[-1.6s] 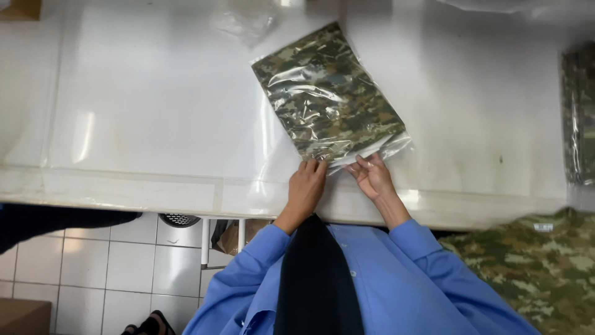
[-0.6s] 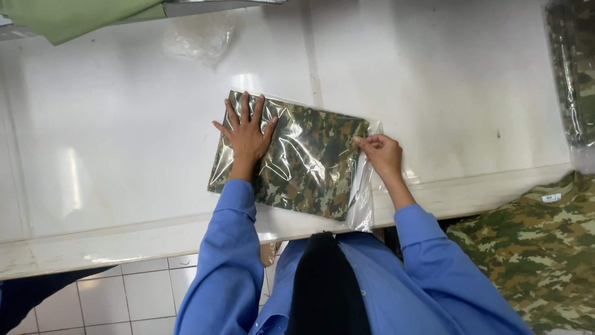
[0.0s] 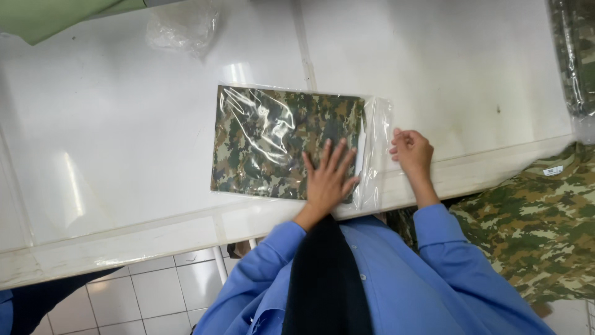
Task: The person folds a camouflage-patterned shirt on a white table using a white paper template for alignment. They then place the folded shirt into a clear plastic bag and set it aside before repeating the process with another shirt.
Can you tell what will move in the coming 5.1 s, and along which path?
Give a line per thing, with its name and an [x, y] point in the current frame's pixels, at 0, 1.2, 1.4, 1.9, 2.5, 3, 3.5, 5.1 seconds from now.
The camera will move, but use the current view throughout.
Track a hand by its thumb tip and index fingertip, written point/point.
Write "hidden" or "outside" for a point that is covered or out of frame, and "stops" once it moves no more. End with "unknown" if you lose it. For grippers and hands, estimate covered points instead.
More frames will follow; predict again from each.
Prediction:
folded camouflage shirt in clear plastic bag: [290, 144] [341, 117] [362, 122] outside outside outside outside outside
camouflage T-shirt: [530, 233] [530, 233] [530, 233] [530, 233] [530, 233] [530, 233] outside outside
left hand: [363, 181]/[357, 151] [308, 178]/[310, 181] [337, 199]/[334, 200] [364, 189]/[363, 191] [388, 181]/[382, 177] [387, 200]/[383, 195] [413, 229]/[410, 222] [488, 234]/[496, 228]
right hand: [397, 138]/[396, 142] [361, 223]/[361, 215] [374, 201]/[362, 198] [574, 138]/[586, 136] outside outside [483, 227]/[489, 233] outside

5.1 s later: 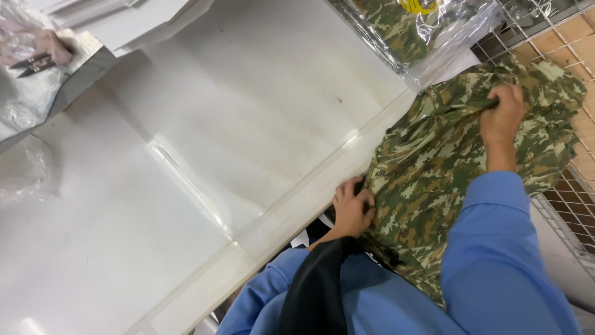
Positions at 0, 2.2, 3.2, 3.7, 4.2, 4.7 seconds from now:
camouflage T-shirt: [451, 163] hidden [242, 194] [247, 167] [227, 153] [219, 156]
right hand: [497, 106]/[487, 98] outside [228, 88]/[218, 63] [288, 35]/[294, 32] [289, 91]/[292, 72] [320, 170]/[328, 146]

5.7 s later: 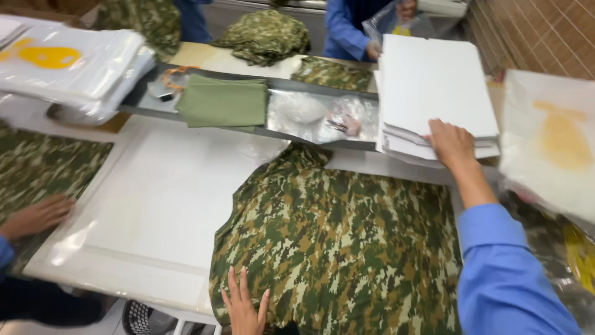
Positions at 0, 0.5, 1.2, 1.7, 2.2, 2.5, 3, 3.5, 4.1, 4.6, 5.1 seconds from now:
camouflage T-shirt: [339, 251] [339, 251] [339, 251] [339, 251] [349, 238] [346, 237] [334, 236] [318, 236] stops
white paper template: [435, 86] [393, 131] [331, 199] [325, 258] [329, 264] [314, 246] [300, 236] [282, 229] [285, 235] [279, 235] [276, 235]
left hand: [269, 295]/[244, 273] [279, 275]/[258, 255] [296, 262]/[297, 233] [231, 267]/[232, 257] [225, 200]/[231, 199] [230, 232]/[218, 233] [211, 248]/[211, 251] [211, 263]/[218, 268] [209, 263]/[213, 268] [207, 269]/[212, 272] [205, 266]/[210, 269]

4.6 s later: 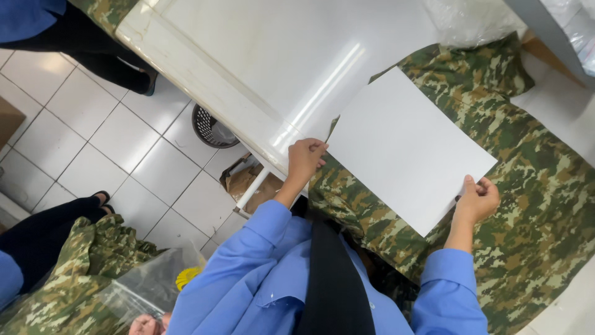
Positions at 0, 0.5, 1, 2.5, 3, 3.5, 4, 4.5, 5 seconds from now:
camouflage T-shirt: [456, 181] [456, 181] [463, 205] [480, 185] [484, 189] [492, 193] [483, 187] [488, 190] [477, 201]
white paper template: [407, 149] [407, 148] [414, 152] [435, 138] stops
left hand: [328, 151]/[327, 153] [329, 148]/[329, 151] [357, 159]/[358, 156] [351, 139]/[339, 141] [355, 142]/[334, 139] [426, 111]/[398, 107] [502, 70]/[500, 58] [505, 73]/[514, 67] [371, 166]/[367, 152]
right hand: [472, 182]/[483, 184] [472, 180]/[481, 188] [367, 273]/[364, 251] [554, 307]/[548, 307] [552, 293]/[561, 298] [593, 263]/[590, 263] outside outside [568, 284]/[576, 277]

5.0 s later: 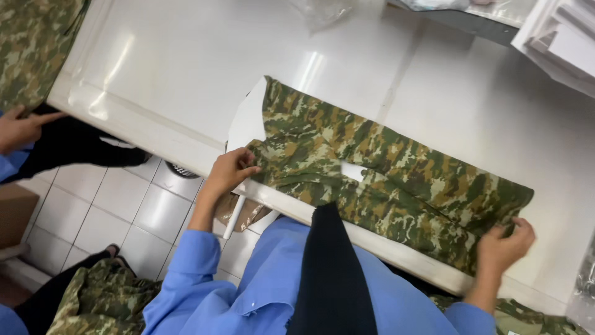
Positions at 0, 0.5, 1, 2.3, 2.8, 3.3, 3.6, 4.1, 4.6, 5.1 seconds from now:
camouflage T-shirt: [377, 177] [366, 180] [402, 190] [410, 188] [423, 187] [419, 172] [419, 164] [415, 163] [400, 155] [394, 152]
small clear plastic clip: hidden hidden hidden hidden hidden hidden hidden hidden [282, 86] [262, 104]
left hand: [263, 177]/[257, 166] [247, 105]/[252, 101] [309, 113]/[314, 108] [306, 166]/[304, 164] [309, 148]/[311, 148] [307, 142]/[305, 143] [307, 142]/[304, 143] [307, 142]/[304, 143] [301, 137]/[301, 133] [297, 140]/[286, 125]
right hand: [501, 229]/[509, 220] [408, 177]/[418, 174] [334, 191]/[335, 182] [319, 187]/[316, 163] [316, 184]/[312, 156] [322, 107]/[316, 103] outside outside [314, 116]/[304, 109] [296, 125]/[294, 129]

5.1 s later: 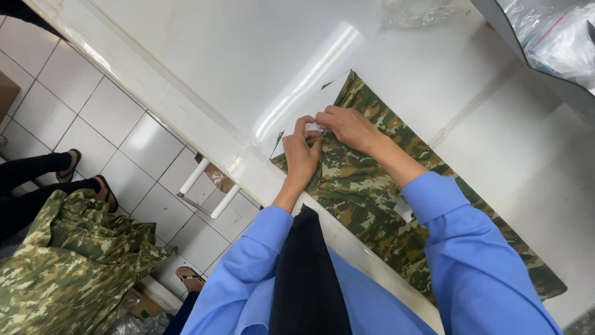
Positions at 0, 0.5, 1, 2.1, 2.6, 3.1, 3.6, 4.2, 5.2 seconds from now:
camouflage T-shirt: [414, 200] [426, 224] [418, 213] [420, 219] [403, 204] [459, 272] [389, 182] [375, 165] [357, 186]
white paper template: [353, 160] [353, 160] [341, 148] [424, 246] [424, 246] [424, 246] hidden hidden hidden
small clear plastic clip: [315, 128] hidden hidden [401, 222] [401, 222] [401, 222] hidden hidden hidden
left hand: [320, 144]/[315, 125] [334, 135]/[340, 119] [356, 131]/[358, 98] [371, 201]/[371, 197] [387, 199]/[396, 186] [406, 226]/[413, 219] [348, 206]/[342, 206] [300, 195]/[294, 196] [346, 93]/[345, 83]
right hand: [324, 128]/[320, 131] [407, 170]/[407, 154] [473, 275]/[492, 269] [497, 300]/[501, 302] [503, 274]/[508, 283] [558, 333]/[586, 310] [439, 162]/[448, 156] [387, 239]/[386, 245] [437, 131]/[445, 127]

